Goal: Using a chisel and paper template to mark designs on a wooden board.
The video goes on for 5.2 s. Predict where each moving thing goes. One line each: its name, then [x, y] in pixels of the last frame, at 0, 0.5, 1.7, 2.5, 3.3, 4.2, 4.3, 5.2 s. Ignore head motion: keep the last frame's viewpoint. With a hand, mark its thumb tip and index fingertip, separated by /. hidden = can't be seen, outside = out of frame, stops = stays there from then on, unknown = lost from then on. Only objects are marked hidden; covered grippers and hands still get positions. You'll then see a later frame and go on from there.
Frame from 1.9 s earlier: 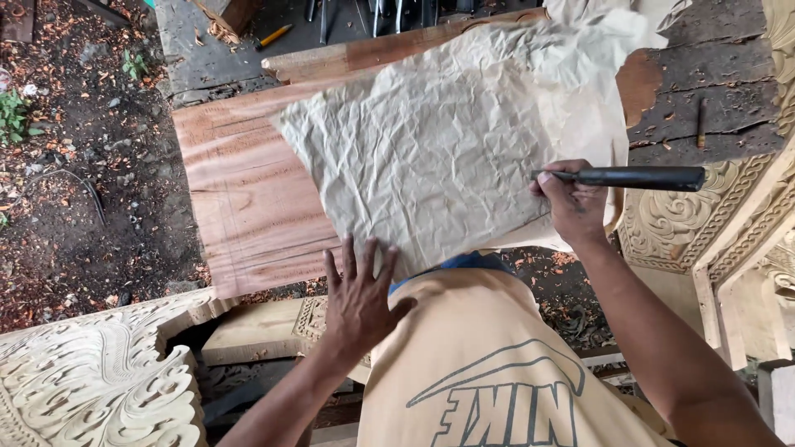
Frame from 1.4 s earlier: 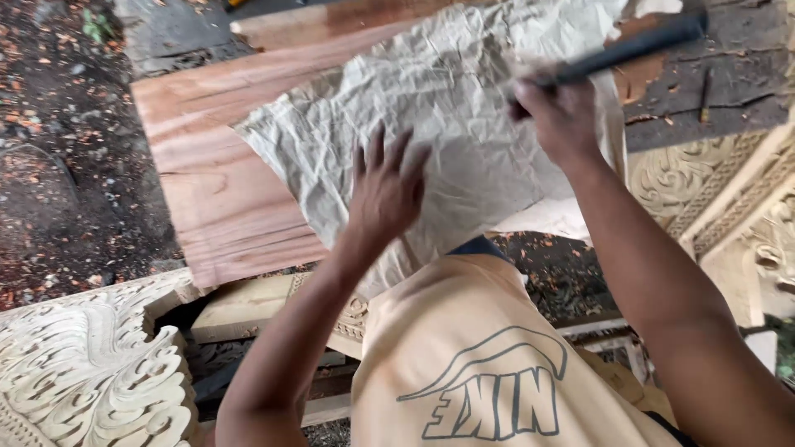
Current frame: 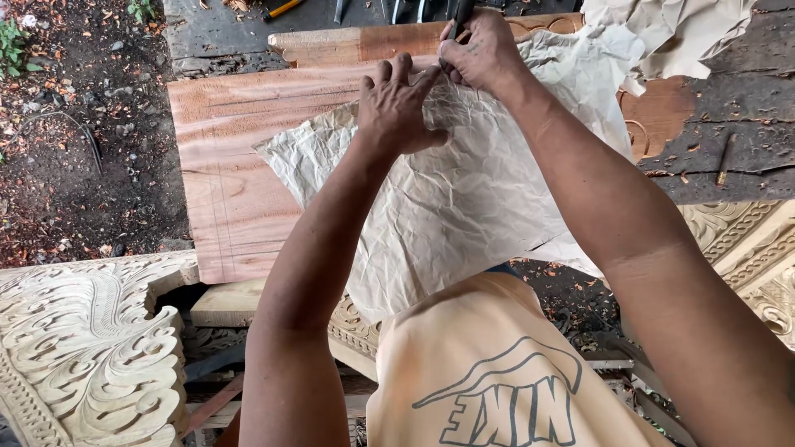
black-handled chisel: [461, 17] [448, 28] [479, 63] [513, 92] [555, 160] [634, 175] [715, 157] [682, 84]
square crumpled paper template: [385, 205] [381, 205] [377, 194] [378, 190] [380, 169] [383, 164] [384, 168] [380, 158]
left hand: [440, 146]/[438, 64] [442, 150]/[432, 64] [449, 147]/[455, 71] [457, 158]/[455, 70] [463, 180]/[473, 96] [465, 177]/[471, 93] [463, 175]/[468, 93] [469, 161]/[458, 85]
right hand: [441, 44]/[443, 44] [436, 42]/[439, 41] [462, 106]/[463, 105] [483, 142]/[485, 143] [516, 205]/[517, 208] [556, 211]/[558, 207] [607, 166]/[610, 162] [606, 122]/[609, 115]

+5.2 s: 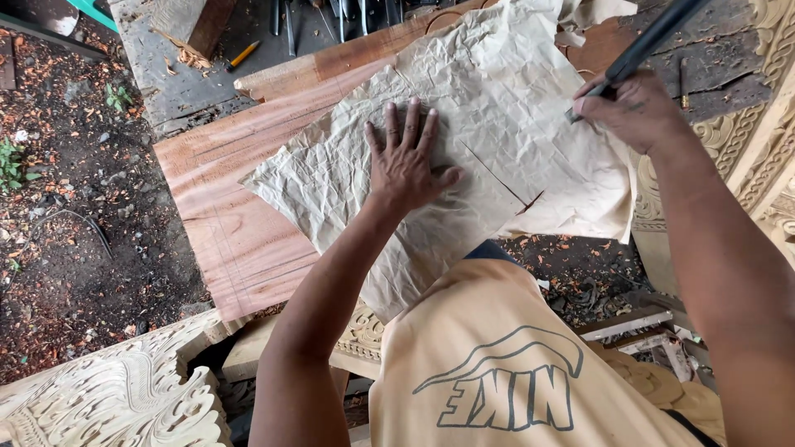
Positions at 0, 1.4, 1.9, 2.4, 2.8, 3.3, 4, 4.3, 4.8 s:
black-handled chisel: [636, 55] hidden hidden hidden [499, 98] [475, 98] [365, 77] [346, 84] [269, 151]
square crumpled paper template: [379, 192] [453, 137] [401, 172] [370, 185] [333, 188] [351, 151] [389, 131] [392, 133] [393, 140]
large crumpled paper sheet: [547, 118] hidden hidden [550, 7] [540, 30] stops
left hand: [461, 173]/[432, 108] [401, 228]/[363, 225] [401, 285]/[357, 290] [379, 297]/[359, 305] [473, 262]/[464, 253] [360, 287]/[333, 289] [469, 264]/[457, 240] [429, 253]/[427, 241] [307, 224]/[280, 228]

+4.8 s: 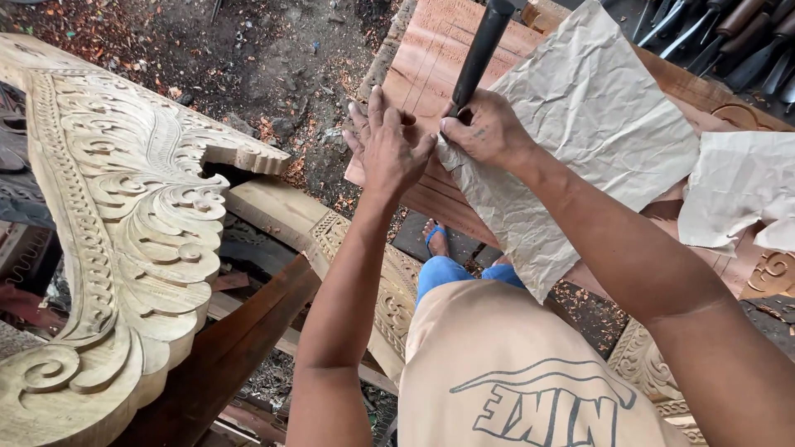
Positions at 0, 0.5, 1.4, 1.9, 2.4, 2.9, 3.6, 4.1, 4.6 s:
black-handled chisel: [476, 62] [456, 55] [462, 55] [469, 66] [481, 58] [473, 51] [457, 57] [471, 60] [488, 61]
square crumpled paper template: [569, 149] [566, 143] [562, 141] [569, 146] [566, 142] [566, 138] [565, 142] [568, 141] [570, 132]
left hand: [431, 141]/[408, 123] [427, 137]/[414, 131] [447, 152]/[436, 128] [446, 156]/[436, 130] [436, 132]/[435, 124] [431, 110]/[428, 103] [425, 104]/[425, 101] [432, 108]/[431, 103] [447, 109]/[449, 100]
right hand: [445, 122]/[446, 121] [436, 114]/[437, 114] [438, 106]/[440, 105] [446, 119]/[446, 124] [448, 104]/[449, 107] [440, 95]/[440, 100] [437, 91]/[437, 94] [452, 110]/[451, 114] [461, 120]/[461, 121]

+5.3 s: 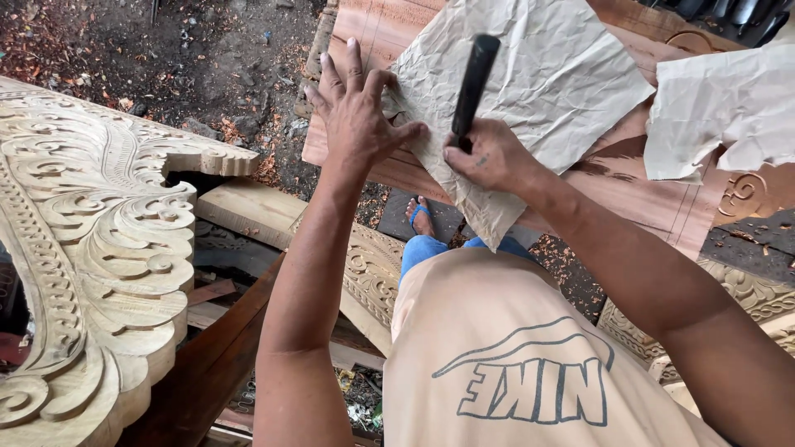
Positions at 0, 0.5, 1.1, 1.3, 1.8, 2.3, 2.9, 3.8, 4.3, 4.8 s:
black-handled chisel: [471, 94] [490, 123] [527, 166] [506, 149] [526, 175] [579, 100] [581, 109] outside outside outside
square crumpled paper template: [519, 97] [518, 92] [512, 82] [513, 75] [513, 61] [497, 77] [507, 84] [548, 127] [515, 112] [549, 75]
left hand: [423, 133]/[393, 81] [424, 124]/[396, 78] [444, 134]/[429, 82] [444, 120]/[425, 69] [437, 107]/[420, 51] [420, 209]/[434, 168] [377, 95]/[351, 61] [505, 151]/[513, 90] [464, 137]/[485, 78] [562, 133]/[577, 68]
right hand: [446, 152]/[448, 152] [469, 179]/[472, 180] [493, 205]/[491, 202] [483, 187]/[482, 183] [507, 208]/[508, 210] [507, 106]/[509, 101] [508, 114]/[511, 111] [723, 121]/[725, 124] [770, 115]/[789, 102] [740, 109]/[746, 108]

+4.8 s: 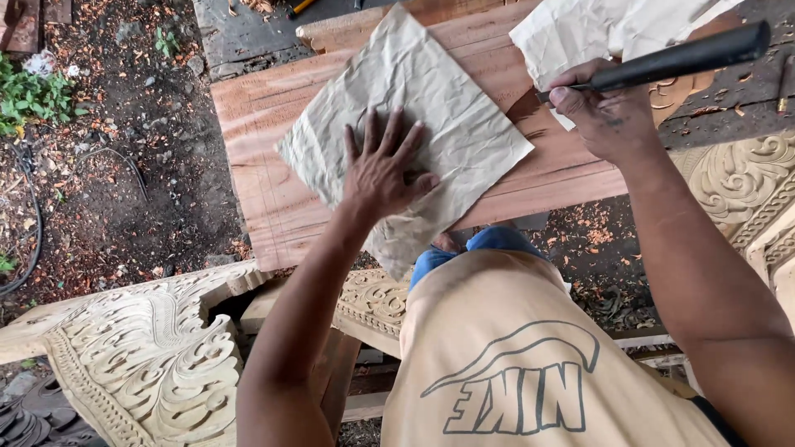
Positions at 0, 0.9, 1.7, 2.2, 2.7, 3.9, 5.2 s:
black-handled chisel: [656, 67] [540, 108] [602, 118] [706, 55] outside [790, 72] outside
square crumpled paper template: [404, 139] [397, 148] [400, 158] [427, 179] [419, 187] [518, 198] [518, 198]
large crumpled paper sheet: [609, 37] [609, 37] [609, 37] [609, 37] [629, 13] outside outside
left hand: [438, 180]/[419, 124] [346, 226]/[333, 196] [358, 248]/[335, 186] [369, 259]/[360, 197] [384, 230]/[357, 172] outside outside
right hand: [556, 93]/[560, 90] [527, 106]/[532, 105] [546, 117]/[552, 116] [653, 86]/[651, 81] outside [739, 99]/[754, 97] outside

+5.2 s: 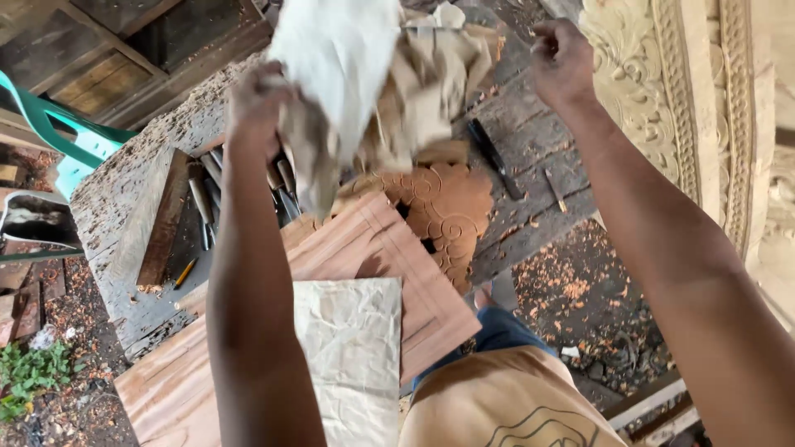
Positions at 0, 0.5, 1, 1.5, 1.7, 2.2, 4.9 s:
large crumpled paper sheet: [348, 87] [340, 154] [308, 59] [346, 22] [526, 113] [794, 56] hidden
black claw hammer: hidden [382, 49] [462, 4] [499, 112] stops
left hand: [290, 98]/[273, 63] [295, 177]/[283, 153] [200, 0]/outside outside outside [720, 165]/outside [664, 189]/[644, 179]
right hand: [533, 47]/[526, 30] [406, 73]/[405, 37] [477, 43]/[492, 15] [510, 91]/[548, 22] [633, 98]/outside outside unknown

